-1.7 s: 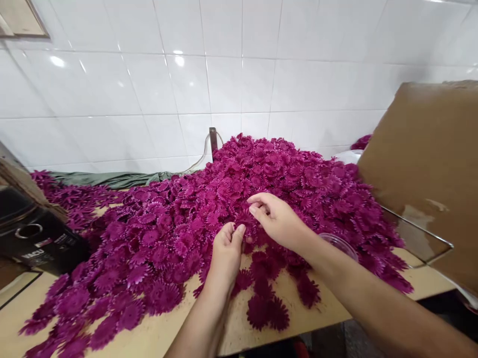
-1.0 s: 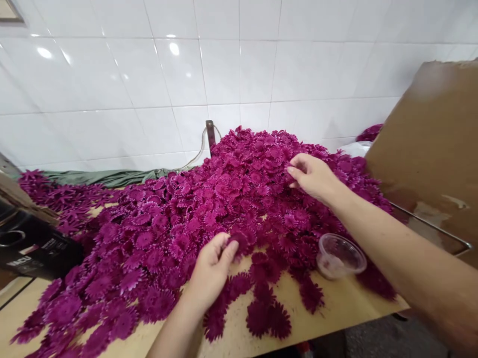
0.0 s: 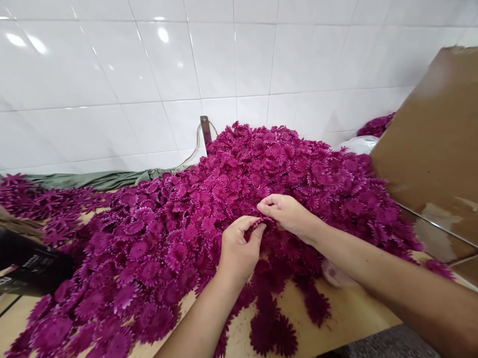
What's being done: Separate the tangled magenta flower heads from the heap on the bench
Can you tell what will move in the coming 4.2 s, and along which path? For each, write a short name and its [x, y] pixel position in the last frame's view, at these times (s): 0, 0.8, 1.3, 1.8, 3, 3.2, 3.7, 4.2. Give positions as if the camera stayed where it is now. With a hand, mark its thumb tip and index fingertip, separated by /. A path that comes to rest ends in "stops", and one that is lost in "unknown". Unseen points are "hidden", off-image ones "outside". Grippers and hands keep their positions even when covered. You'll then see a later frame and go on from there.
clump of magenta flower heads: [259, 224] [245, 232] [245, 231] [241, 236] [235, 250] [238, 249] [239, 244] [242, 244]
left hand: [262, 223]/[267, 223] [244, 223]/[238, 240] [250, 229]/[248, 237] [245, 232]/[243, 240] [227, 245]/[228, 262] [237, 248]/[231, 262] [241, 241]/[237, 257] [241, 248]/[240, 265]
right hand: [253, 203]/[263, 210] [243, 236]/[244, 228] [250, 220]/[246, 226] [281, 183]/[276, 183] [230, 252]/[246, 252] [244, 222]/[258, 228] [244, 231]/[250, 229] [244, 229]/[247, 236]

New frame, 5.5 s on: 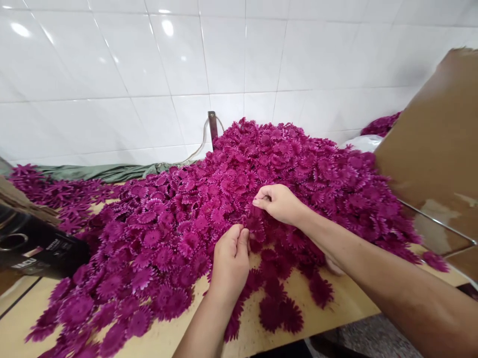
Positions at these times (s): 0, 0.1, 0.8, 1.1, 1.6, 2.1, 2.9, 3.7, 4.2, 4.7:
clump of magenta flower heads: [254, 224] [253, 260] [246, 236] [254, 226] [238, 227] [240, 231] [248, 226] [259, 218] [257, 231] [258, 223]
magenta flower head: [256, 210] [306, 165] hidden hidden hidden hidden hidden hidden hidden hidden
left hand: [251, 234]/[247, 253] [243, 247]/[236, 266] [252, 236]/[253, 225] [272, 223]/[265, 222] [250, 220]/[242, 219] [251, 224]/[250, 219] [257, 217]/[255, 220] [266, 217]/[262, 230] [268, 224]/[262, 237] [264, 211]/[250, 232]
right hand: [259, 197]/[266, 202] [289, 170]/[294, 180] [265, 214]/[275, 208] [253, 212]/[261, 213] [264, 211]/[263, 202] [257, 210]/[278, 219] [271, 213]/[270, 202] [257, 203]/[263, 211] [269, 204]/[266, 197] [256, 234]/[255, 225]

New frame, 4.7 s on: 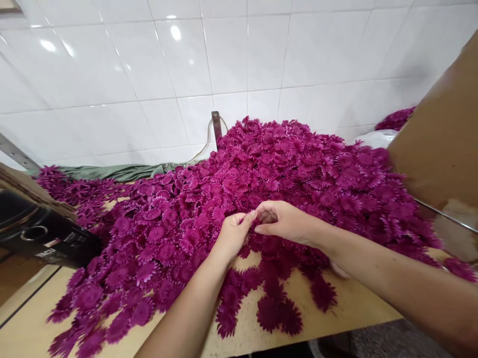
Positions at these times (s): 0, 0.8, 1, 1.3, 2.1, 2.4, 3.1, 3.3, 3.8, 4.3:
clump of magenta flower heads: [256, 222] [256, 270] [239, 239] [239, 239] [261, 215] [256, 213] [254, 214] [259, 217] [254, 228] [255, 221]
magenta flower head: hidden [315, 166] [283, 176] hidden hidden hidden hidden hidden hidden hidden
left hand: [261, 209]/[248, 230] [256, 245]/[238, 263] [248, 231]/[237, 249] [251, 232]/[239, 250] [266, 218]/[266, 219] [262, 214]/[260, 213] [261, 216]/[252, 226] [261, 222]/[252, 232] [264, 220]/[256, 233] [258, 217]/[246, 234]
right hand: [254, 232]/[254, 224] [311, 165]/[307, 172] [286, 181]/[285, 179] [272, 183]/[289, 198] [259, 203]/[284, 216] [279, 200]/[285, 189] [258, 212]/[259, 216] [265, 199]/[267, 206] [270, 204]/[269, 199] [257, 219]/[260, 219]

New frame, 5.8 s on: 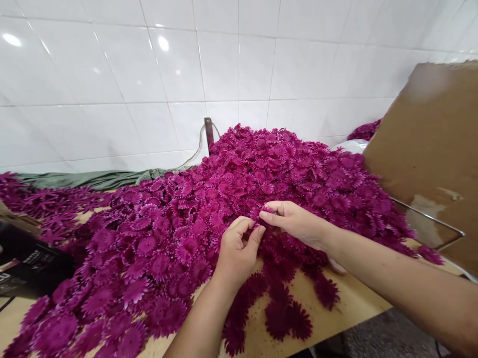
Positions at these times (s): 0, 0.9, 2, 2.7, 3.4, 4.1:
clump of magenta flower heads: [255, 223] [260, 229] [253, 222] [255, 234] [266, 228] [261, 225]
left hand: [260, 226]/[255, 239] [265, 231]/[268, 235] [261, 222]/[251, 240] [268, 225]/[259, 234] [277, 228]/[262, 243] [266, 224]/[262, 218]
right hand: [256, 215]/[263, 223] [251, 217]/[271, 229] [258, 218]/[262, 222] [273, 199]/[271, 194] [262, 218]/[265, 224] [254, 231]/[244, 228]

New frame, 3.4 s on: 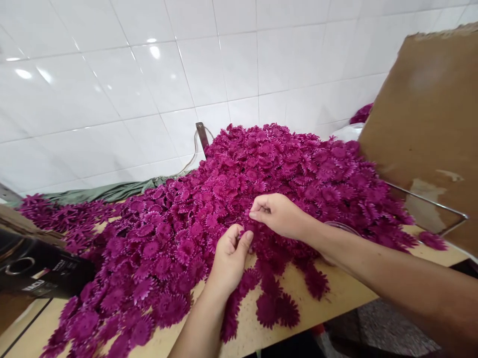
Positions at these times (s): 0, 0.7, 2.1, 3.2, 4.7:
clump of magenta flower heads: [249, 228] [244, 225] [265, 213] [271, 229] [260, 241]
left hand: [256, 227]/[246, 242] [247, 224]/[247, 219] [258, 202]/[262, 206] [270, 222]/[274, 225] [235, 198]/[236, 203]
right hand: [248, 218]/[250, 224] [236, 232]/[229, 230] [263, 217]/[271, 229] [276, 222]/[270, 235] [261, 249]/[272, 262]

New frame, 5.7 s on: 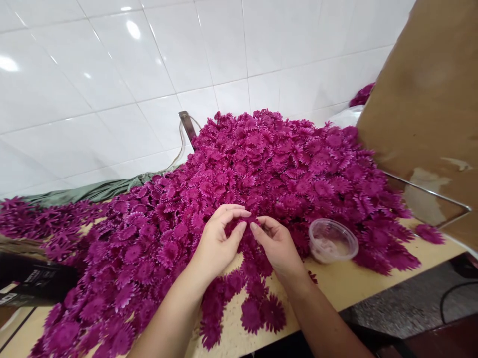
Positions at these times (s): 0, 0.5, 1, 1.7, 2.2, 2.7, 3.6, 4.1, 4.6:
clump of magenta flower heads: [249, 223] [249, 230] [256, 244] [254, 223] hidden hidden hidden hidden hidden
small stack of magenta flower heads: hidden hidden hidden hidden hidden [180, 209] [249, 229] [244, 234] [250, 231]
left hand: [244, 224]/[253, 217] [245, 216]/[246, 220] [216, 181]/[218, 183] [244, 210]/[246, 216] [182, 206]/[190, 204] [180, 209]/[180, 211] [241, 226]/[243, 230] [243, 235]/[243, 229] [255, 234]/[258, 221]
right hand: [250, 223]/[251, 225] [253, 222]/[264, 239] [258, 237]/[265, 248] [259, 229]/[265, 245] [264, 219]/[265, 210] [253, 230]/[249, 222] [244, 228]/[241, 226] [247, 230]/[245, 233] [251, 217]/[251, 236]

